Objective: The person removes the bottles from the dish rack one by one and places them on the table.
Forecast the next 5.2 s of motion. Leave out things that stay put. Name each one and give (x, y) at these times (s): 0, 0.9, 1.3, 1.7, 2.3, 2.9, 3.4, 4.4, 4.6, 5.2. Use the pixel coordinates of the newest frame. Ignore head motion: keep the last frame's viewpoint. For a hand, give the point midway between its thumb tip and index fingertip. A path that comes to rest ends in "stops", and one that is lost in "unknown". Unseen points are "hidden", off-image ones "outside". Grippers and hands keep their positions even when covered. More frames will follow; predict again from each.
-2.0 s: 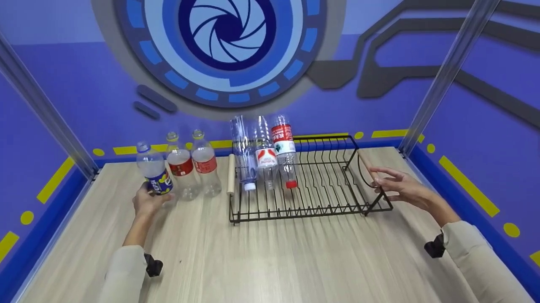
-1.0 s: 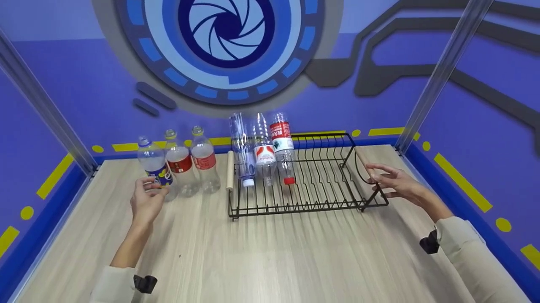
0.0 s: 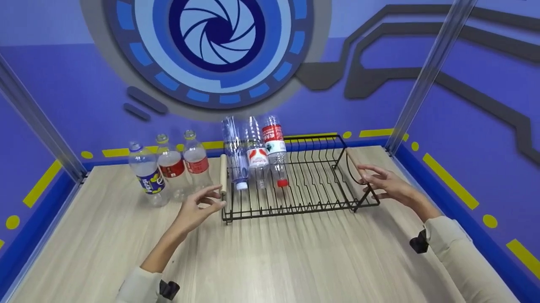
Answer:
red-capped bottle with red and white label: (275, 151) (275, 151) (275, 151) (275, 151) (275, 151) (280, 150) (294, 139) (292, 164) (291, 177) (288, 201)
left hand: (227, 199) (232, 206) stops
right hand: (363, 174) (363, 172) (352, 154) (306, 153) (289, 158) (290, 159) (302, 149) (309, 169) (309, 178) (309, 192)

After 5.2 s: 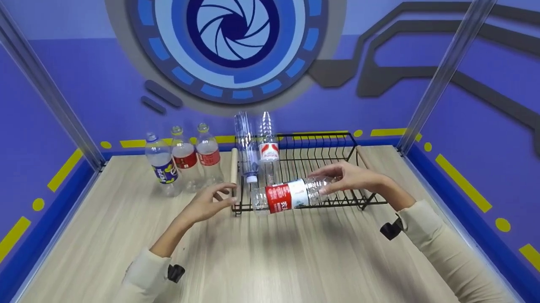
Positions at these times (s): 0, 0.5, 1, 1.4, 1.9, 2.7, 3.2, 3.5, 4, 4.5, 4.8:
red-capped bottle with red and white label: (296, 194) (288, 195) (282, 204) (282, 211) (278, 208) (253, 183) (213, 153) (180, 145) (145, 146) (124, 166) (133, 179)
left hand: (240, 197) (256, 194) (267, 210) (265, 217) (262, 213) (239, 194) (205, 175) (181, 169) (154, 167) (138, 182) (144, 192)
right hand: (317, 188) (311, 191) (306, 200) (305, 208) (310, 204) (357, 171) (372, 168) (373, 172) stops

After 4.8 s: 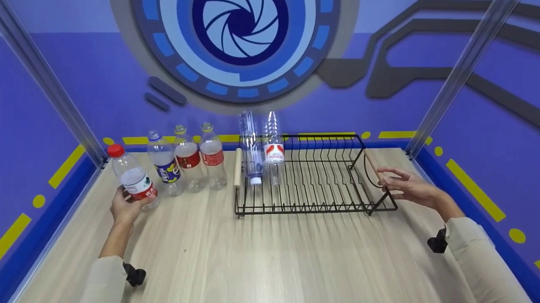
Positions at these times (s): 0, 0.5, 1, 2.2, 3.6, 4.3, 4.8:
red-capped bottle with red and white label: (134, 178) (143, 167) stops
left hand: (145, 191) (152, 183) (149, 186) (233, 198) (243, 200) stops
right hand: (383, 179) (383, 178) (383, 179) (383, 178) (371, 145) (301, 153) (280, 156)

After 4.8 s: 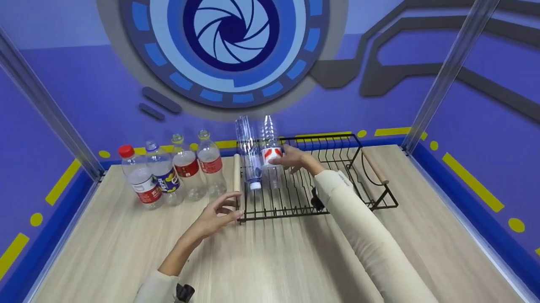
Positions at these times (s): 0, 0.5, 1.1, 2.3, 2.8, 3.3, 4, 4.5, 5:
capless clear bottle with white and orange label: (271, 151) (270, 152) (283, 141) (290, 185) (299, 197) (305, 204) (295, 213) (288, 218) (295, 220)
left hand: (245, 207) (244, 206) (244, 206) (244, 205) (244, 206) (243, 205) (253, 206) (268, 224) (278, 225)
right hand: (278, 160) (278, 159) (289, 150) (311, 188) (321, 198) (329, 205) (317, 212) (314, 216) (318, 219)

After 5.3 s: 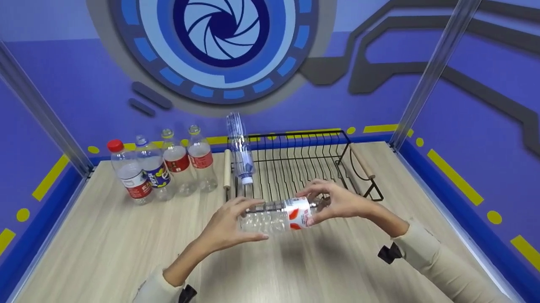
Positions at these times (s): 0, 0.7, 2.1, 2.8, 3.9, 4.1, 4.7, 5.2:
capless clear bottle with white and orange label: (283, 215) (277, 208) (160, 173) (100, 180) stops
left hand: (269, 221) (257, 217) (165, 195) (112, 197) (114, 197) (111, 199) (140, 210) (214, 197)
right hand: (306, 214) (324, 190) (367, 169) stops

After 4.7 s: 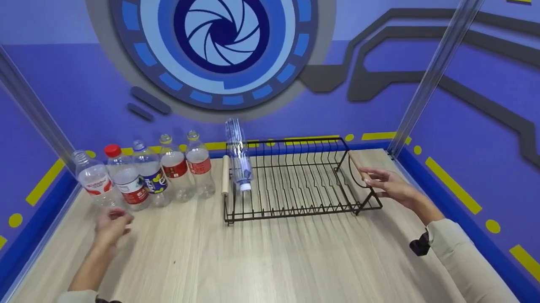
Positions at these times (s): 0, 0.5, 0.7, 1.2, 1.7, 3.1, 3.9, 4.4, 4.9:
blue-tinted bottle with white cap: (239, 155) (239, 155) (239, 155) (239, 155) (239, 155) (239, 155) (243, 155) (256, 156) (266, 164)
left hand: (136, 215) (211, 203) (227, 204) stops
right hand: (363, 178) (364, 178) (364, 178) (364, 178) (358, 165) (252, 158) (253, 167) (266, 162) (286, 171)

